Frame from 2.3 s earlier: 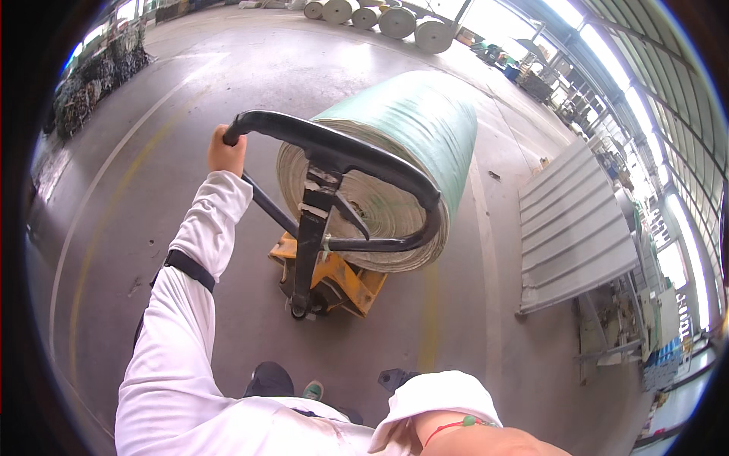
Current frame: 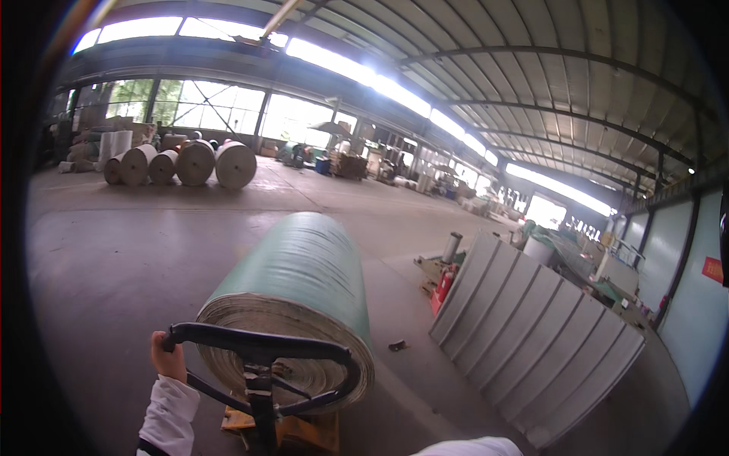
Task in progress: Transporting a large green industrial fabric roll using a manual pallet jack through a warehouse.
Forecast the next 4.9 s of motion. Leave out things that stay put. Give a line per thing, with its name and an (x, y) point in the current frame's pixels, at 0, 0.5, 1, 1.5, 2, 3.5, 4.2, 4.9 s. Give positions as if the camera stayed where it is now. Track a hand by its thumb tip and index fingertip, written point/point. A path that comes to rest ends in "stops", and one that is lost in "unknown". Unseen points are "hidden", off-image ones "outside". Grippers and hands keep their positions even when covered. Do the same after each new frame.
yellow manual pallet jack with black handle: (262, 405) (265, 353) (264, 324) (263, 274) (273, 263) (290, 210) (308, 199) (325, 194)
large green fabric roll: (294, 302) (266, 261) (284, 247) (268, 215) (277, 211) (299, 188) (317, 183) (332, 180)
left hand: (172, 341)/(166, 339) (206, 306)/(199, 300) (205, 276)/(201, 273) (223, 266)/(217, 259) (240, 244)/(236, 236) (273, 194)/(271, 190) (295, 185)/(293, 182) (313, 184)/(312, 181)

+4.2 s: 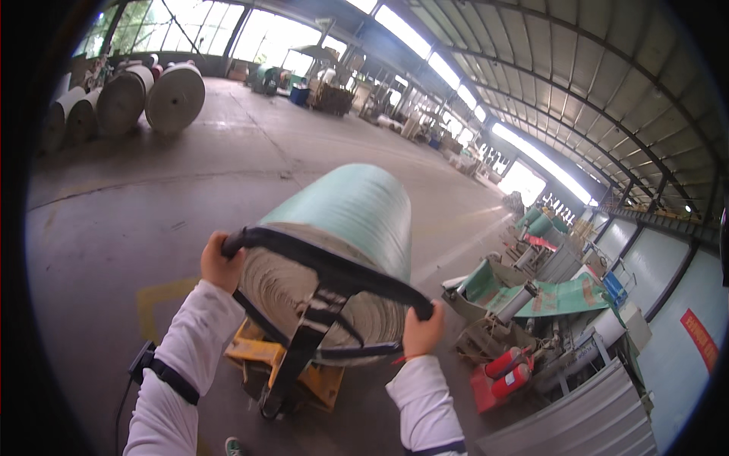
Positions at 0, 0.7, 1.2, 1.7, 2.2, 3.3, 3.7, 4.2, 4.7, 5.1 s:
yellow manual pallet jack with black handle: (305, 340) (339, 237) (345, 191) (359, 177) (375, 169) (395, 155) (400, 154) (409, 153) (416, 151) (424, 155)
large green fabric roll: (334, 253) (359, 183) (365, 163) (369, 149) (388, 149) (405, 145) (409, 143) (419, 146) (424, 145) (431, 147)
left hand: (239, 248)/(231, 239) (301, 189)/(297, 182) (316, 155)/(314, 150) (346, 152)/(344, 147) (358, 147)/(356, 144) (383, 140)/(381, 138) (394, 142)/(393, 139) (400, 142)/(400, 140) (410, 142)/(410, 141) (422, 147)/(421, 146)
right hand: (413, 307)/(427, 304) (408, 225)/(415, 224) (396, 185)/(402, 185) (407, 177)/(410, 176) (410, 169)/(413, 169) (418, 157)/(420, 157) (425, 156)/(427, 156) (429, 155)/(431, 155) (433, 154)/(435, 154) (442, 158)/(444, 158)

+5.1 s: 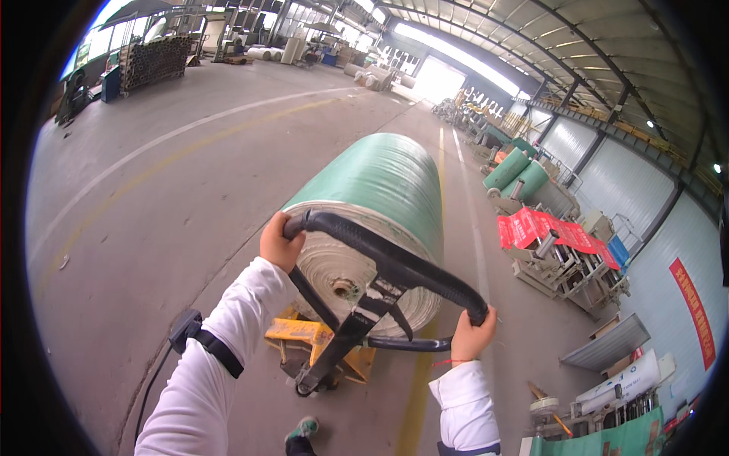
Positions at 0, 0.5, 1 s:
yellow manual pallet jack with black handle: (347, 334) (388, 234) (401, 187)
large green fabric roll: (367, 222) (402, 172) (394, 139)
left hand: (303, 233)/(293, 223) (350, 173)/(344, 167) (381, 148)/(378, 143)
right hand: (466, 307)/(479, 305) (459, 220)/(467, 217) (463, 179)/(466, 180)

